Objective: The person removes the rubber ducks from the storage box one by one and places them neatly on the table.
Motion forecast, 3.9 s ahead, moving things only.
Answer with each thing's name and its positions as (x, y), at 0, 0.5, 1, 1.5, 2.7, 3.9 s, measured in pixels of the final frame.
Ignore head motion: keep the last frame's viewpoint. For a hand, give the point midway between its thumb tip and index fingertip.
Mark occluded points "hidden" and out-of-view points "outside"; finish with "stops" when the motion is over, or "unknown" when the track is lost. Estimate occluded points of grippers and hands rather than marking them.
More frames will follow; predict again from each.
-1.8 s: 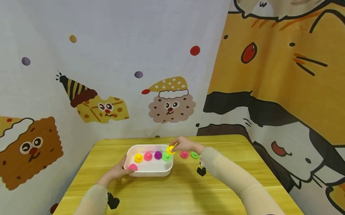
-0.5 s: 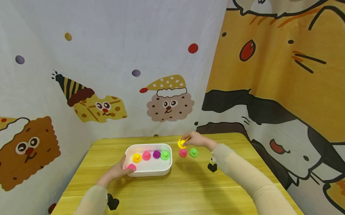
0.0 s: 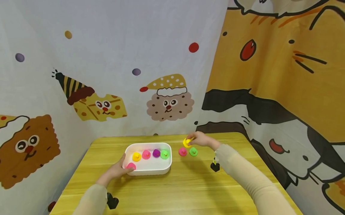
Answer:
yellow rubber duck: (187, 143) (192, 144) (198, 145) (201, 147) (204, 151) (203, 152)
right hand: (188, 143) (192, 144) (199, 144) (203, 147) (205, 151) (203, 145)

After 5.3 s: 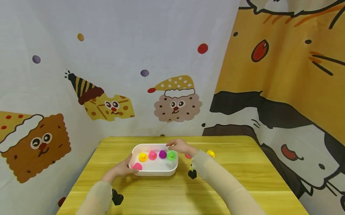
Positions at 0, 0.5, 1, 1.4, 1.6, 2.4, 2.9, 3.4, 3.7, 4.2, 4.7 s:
pink rubber duck: (137, 167) (137, 167) (137, 167) (137, 167) (137, 167) (137, 167) (137, 167) (141, 165) (144, 161) (150, 158) (153, 157)
right hand: (167, 148) (153, 154) (143, 160) (139, 162) (138, 164) (135, 168) (136, 169) (140, 165) (142, 160) (147, 157) (153, 157)

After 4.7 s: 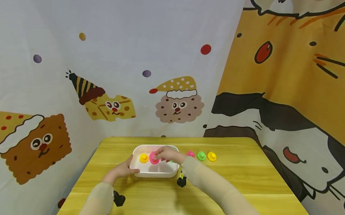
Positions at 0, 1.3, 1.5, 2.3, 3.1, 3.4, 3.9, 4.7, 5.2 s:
pink rubber duck: (155, 158) (177, 149) (182, 148) (201, 142) (219, 141) (223, 143) (226, 148) (223, 154) (223, 156)
right hand: (154, 158) (178, 148) (183, 146) (203, 141) (222, 141) (226, 143) (229, 147) (226, 153) (225, 155)

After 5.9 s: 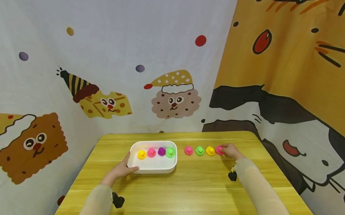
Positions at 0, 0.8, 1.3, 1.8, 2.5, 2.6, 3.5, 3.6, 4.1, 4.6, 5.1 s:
green rubber duck: (170, 153) (170, 153) (170, 153) (170, 153) (170, 153) (170, 153) (170, 154) (170, 154) (170, 154) (169, 150) (171, 144)
right hand: (223, 149) (215, 141) (195, 140) (178, 143) (170, 147) (168, 148) (169, 154) (170, 154) (170, 153) (169, 150) (171, 144)

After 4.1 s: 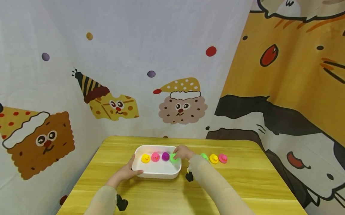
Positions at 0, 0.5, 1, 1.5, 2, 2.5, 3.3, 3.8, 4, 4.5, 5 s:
green rubber duck: (174, 158) (174, 155) (176, 149) (178, 147) (184, 148) (188, 150) (194, 155) (195, 158) (195, 161) (195, 165) (195, 168)
right hand: (174, 158) (174, 154) (177, 149) (179, 147) (184, 148) (189, 150) (194, 154) (195, 158) (195, 160) (195, 165) (195, 168)

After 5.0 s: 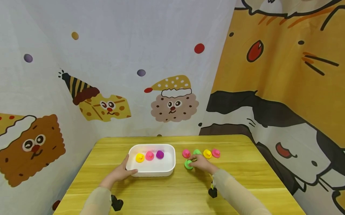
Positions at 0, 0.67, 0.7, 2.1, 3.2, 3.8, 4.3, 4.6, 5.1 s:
right hand: (189, 164) (189, 164) (189, 164) (167, 147) (158, 152) stops

